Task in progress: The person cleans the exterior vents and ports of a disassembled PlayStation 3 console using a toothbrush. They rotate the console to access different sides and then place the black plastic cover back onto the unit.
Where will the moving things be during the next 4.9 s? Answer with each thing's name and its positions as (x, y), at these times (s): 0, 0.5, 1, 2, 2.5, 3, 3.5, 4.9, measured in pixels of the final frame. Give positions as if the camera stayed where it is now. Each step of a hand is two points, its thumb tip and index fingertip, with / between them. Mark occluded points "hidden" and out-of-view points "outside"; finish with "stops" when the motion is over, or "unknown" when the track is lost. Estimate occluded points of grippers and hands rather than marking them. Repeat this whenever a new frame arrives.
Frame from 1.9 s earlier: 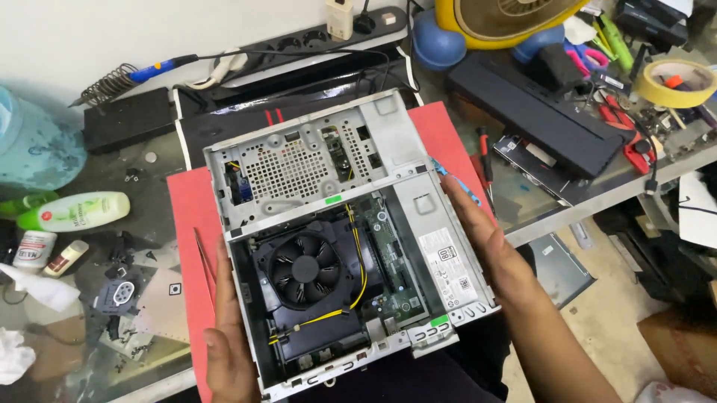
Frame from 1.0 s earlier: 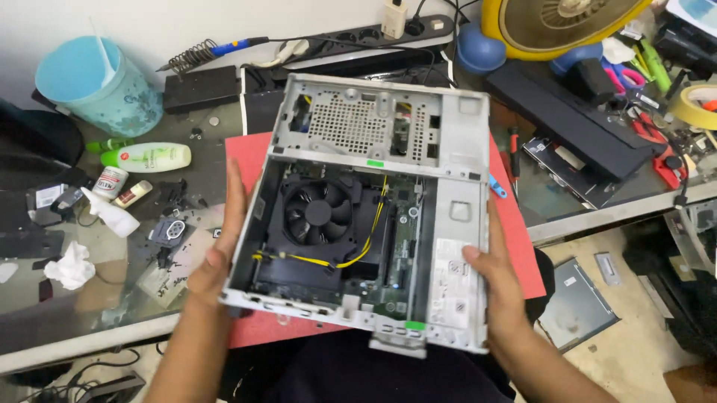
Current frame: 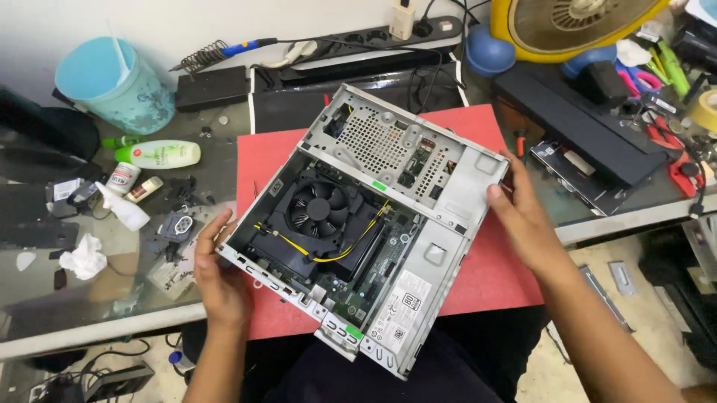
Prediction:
open metal computer chassis: (367, 222) (366, 218) (359, 200) (360, 199) (360, 199) (360, 204) (368, 203) (372, 193)
blue toothbrush: (496, 186) (496, 186) (496, 186) (496, 186) (516, 141) (518, 160) stops
left hand: (190, 257)/(222, 215) (180, 219)/(204, 192) (180, 103)/(230, 100) (256, 224)/(239, 172) unknown
right hand: (488, 188)/(501, 147) (473, 247)/(516, 163) (437, 289)/(529, 239) (494, 198)/(506, 179) (522, 178)/(527, 162) (504, 187)/(471, 166) (473, 188)/(455, 155) (476, 157)/(470, 157)

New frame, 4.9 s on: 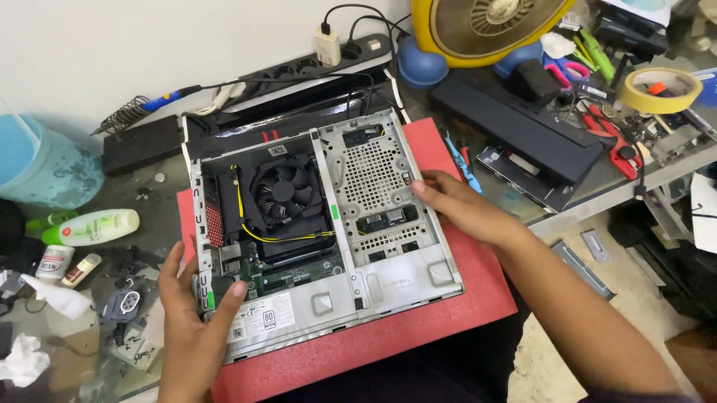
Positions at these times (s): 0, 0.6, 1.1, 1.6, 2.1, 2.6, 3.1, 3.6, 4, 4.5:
open metal computer chassis: (323, 233) (322, 234) (384, 217) (366, 207) (294, 214) (278, 238) (284, 243) (271, 241) (270, 253) (262, 240)
black plastic front cover: (518, 125) (518, 125) (518, 125) (518, 125) (518, 125) (508, 118) (557, 137) (580, 57) (563, 83) (346, 102)
left hand: (240, 286)/(182, 242) (239, 318)/(180, 250) (278, 324)/(228, 254) (274, 321)/(194, 268) outside outside outside outside outside outside
right hand: (417, 182)/(417, 174) (414, 166)/(415, 177) (466, 59)/(461, 20) (395, 81)/(393, 26) (298, 34)/outside (505, 157)/(532, 113) (564, 144)/(563, 85) (690, 31)/(574, 25) outside (249, 46)/outside

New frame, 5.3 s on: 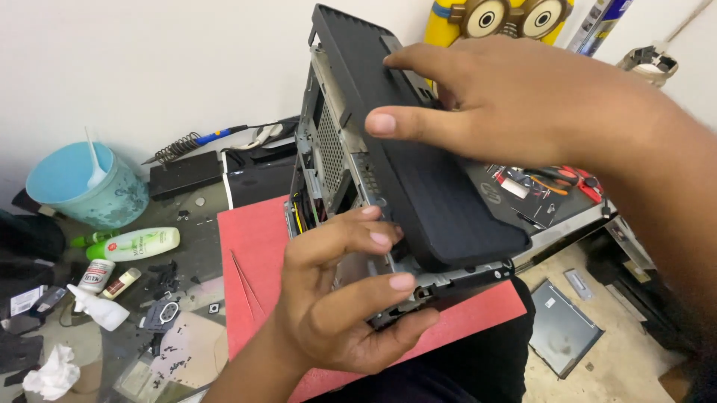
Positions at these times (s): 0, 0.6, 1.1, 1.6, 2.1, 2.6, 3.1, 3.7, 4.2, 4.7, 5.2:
open metal computer chassis: (353, 190) (333, 191) (345, 203) (333, 198) (404, 312) (416, 232) (422, 203) (423, 205) (421, 206) (426, 211) (428, 213)
black plastic front cover: (414, 146) (411, 147) (454, 144) (431, 154) (415, 172) (446, 153) (463, 145) (458, 141) (456, 147) (500, 145) (514, 146)
left hand: (429, 314)/(397, 281) (412, 321)/(380, 290) (418, 294)/(391, 238) (413, 288)/(371, 254) (413, 328)/(325, 304) (409, 331)/(405, 275) (426, 326)/(416, 317) (418, 326)/(415, 339) (428, 338)/(436, 324) (482, 334)/(444, 221) (526, 303)/(446, 210)
right hand: (374, 117)/(388, 61) (564, 186)/(388, 50) (367, 10)/(332, 4) (369, 55)/(353, 39) (362, 40)/(341, 17) (354, 28)/(324, 19) (353, 34)/(335, 25) (354, 39)/(332, 24) (345, 48)/(326, 29) (347, 27)/(325, 32) (342, 33)/(320, 25)

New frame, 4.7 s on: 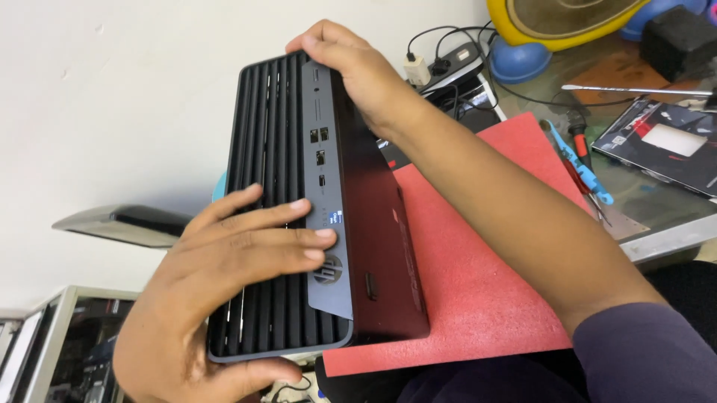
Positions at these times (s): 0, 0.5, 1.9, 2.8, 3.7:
open metal computer chassis: (375, 229) (374, 232) (257, 209) (422, 206) (408, 233)
black plastic front cover: (286, 207) (285, 212) (306, 188) (490, 141) (484, 194)
left hand: (297, 386)/(315, 263) (267, 379)/(322, 251) (271, 354)/(301, 273) (339, 292)/(354, 257) (291, 300)/(301, 266)
right hand: (304, 44)/(290, 56) (305, 50)/(285, 51) (268, 130)/(266, 74) (409, 62)/(410, 5) (502, 138)/(490, 82)

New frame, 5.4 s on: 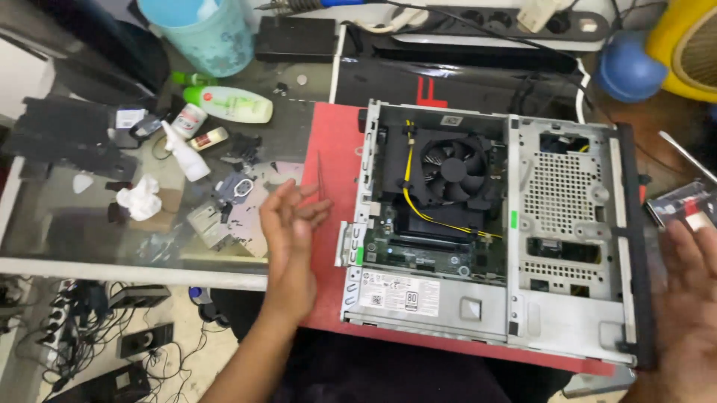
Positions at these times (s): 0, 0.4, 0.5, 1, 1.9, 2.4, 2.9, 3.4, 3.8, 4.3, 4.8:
thin metal tweezers: (320, 185) (330, 184) (316, 180) (355, 205) (454, 270) (589, 350) (518, 192) (506, 190) (502, 131) (486, 157) (481, 164)
left hand: (310, 221)/(301, 185) (315, 210)/(307, 170) (294, 213)/(282, 172) (471, 242)/(514, 206) (406, 280)/(412, 257) (440, 311)/(429, 272) (471, 306)/(447, 241) (470, 306)/(447, 240) (468, 306)/(448, 240) stops
right hand: outside/(700, 237) (606, 338)/(638, 270) (570, 350)/(591, 283) (346, 381)/(322, 357) (459, 389)/(495, 386) (549, 339)/(532, 309) (496, 204)/(505, 189) (488, 199)/(490, 190) (488, 133)/(491, 134) (476, 161)/(480, 157) (460, 170)/(467, 162)

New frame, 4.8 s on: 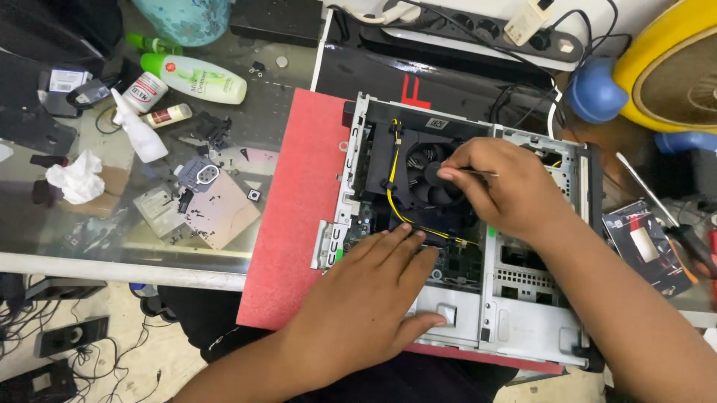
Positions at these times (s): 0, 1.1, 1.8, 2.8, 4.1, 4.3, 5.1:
blue toothbrush: (604, 242) (604, 242) (604, 242) (604, 242) (600, 215) (672, 224) (556, 266)
thin metal tweezers: (465, 171) (453, 174) (453, 172) (654, 346) hidden hidden hidden
left hand: (446, 320)/(432, 252) (443, 325)/(431, 255) (443, 327)/(432, 256) (430, 328)/(424, 250) (439, 319)/(429, 240) (444, 319)/(427, 240) (447, 321)/(422, 241)
right hand: (445, 175)/(452, 169) (431, 174)/(443, 173) (431, 174)/(442, 171) (657, 343)/(645, 339) (597, 242)/(605, 233) (671, 263)/(685, 257) (580, 293)/(572, 259)

